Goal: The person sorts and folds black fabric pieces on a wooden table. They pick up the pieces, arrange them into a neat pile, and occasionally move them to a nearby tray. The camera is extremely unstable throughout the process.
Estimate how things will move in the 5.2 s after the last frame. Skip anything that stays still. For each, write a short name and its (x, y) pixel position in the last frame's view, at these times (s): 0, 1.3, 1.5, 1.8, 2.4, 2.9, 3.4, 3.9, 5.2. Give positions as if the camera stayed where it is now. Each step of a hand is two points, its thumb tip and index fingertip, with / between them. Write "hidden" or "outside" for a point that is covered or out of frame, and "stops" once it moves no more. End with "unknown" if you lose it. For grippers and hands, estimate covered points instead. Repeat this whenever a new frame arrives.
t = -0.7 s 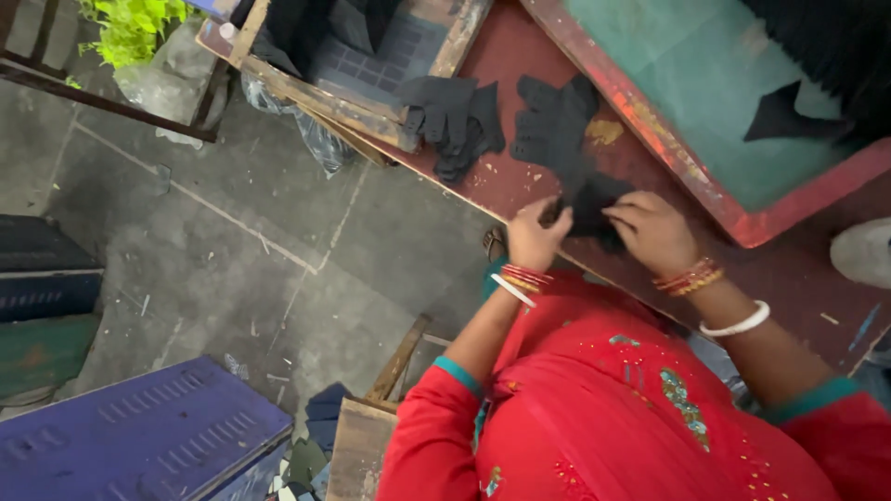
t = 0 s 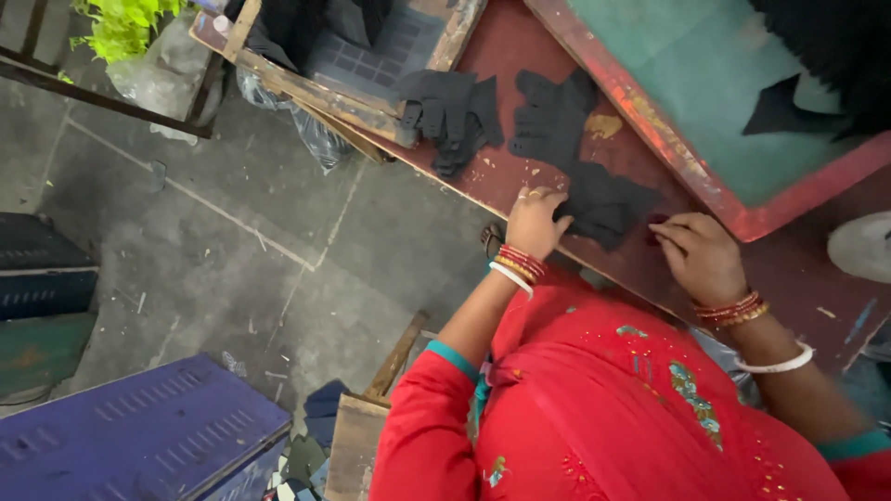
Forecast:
black fabric piece: (592, 212) (574, 224) (571, 223) (578, 218) (581, 228) (550, 177) (498, 136) stops
black fabric piece: (629, 199) (629, 199) (629, 199) (629, 199) (629, 199) (629, 199) (649, 191) (618, 199) (599, 200)
small dark red tool: (657, 223) hidden hidden hidden (590, 203) (675, 240) (693, 233) (615, 181) (608, 182)
left hand: (569, 219)/(564, 196) (563, 241)/(562, 221) (562, 239)/(561, 220) (551, 231)/(545, 210) (570, 240)/(569, 223) (533, 207)/(526, 197) (625, 239)/(610, 219) (589, 222)/(593, 202) (589, 231)/(586, 211)
right hand: (659, 240)/(652, 229) (592, 238)/(583, 227) (584, 230)/(575, 218) (621, 249)/(609, 238) (598, 229)/(591, 217) (678, 245)/(679, 235) (700, 235)/(702, 227) (620, 210)/(614, 198) (616, 217)/(609, 204)

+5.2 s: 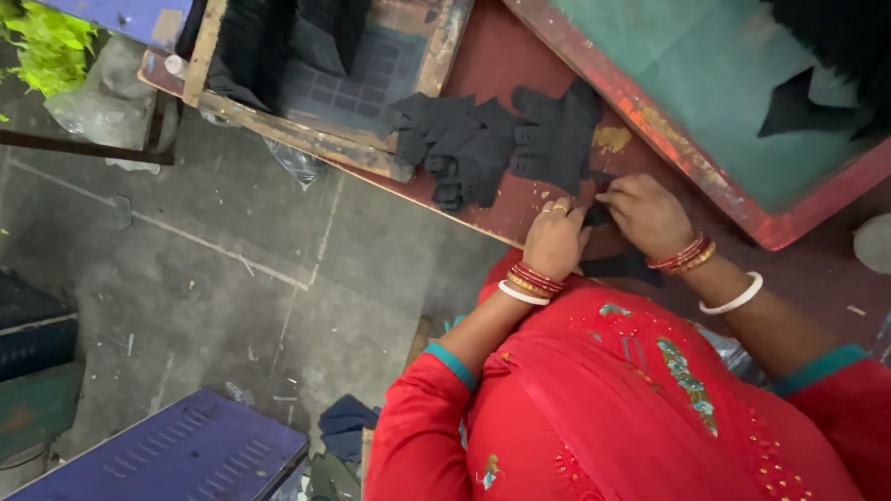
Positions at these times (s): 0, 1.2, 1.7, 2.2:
black fabric piece: (597, 213) (471, 154) (484, 146) (484, 146)
stack of glove-shaped black fabric: (555, 134) (555, 134) (570, 136) (613, 183)
small dark red tool: (601, 180) (688, 196) (689, 202) (669, 203)
left hand: (588, 231)/(582, 211) (480, 175)/(466, 171) (580, 124)/(560, 87) (584, 226)/(588, 189)
right hand: (615, 214)/(605, 202) (697, 200)/(695, 192) (696, 207)/(694, 198) (677, 207)/(672, 197)

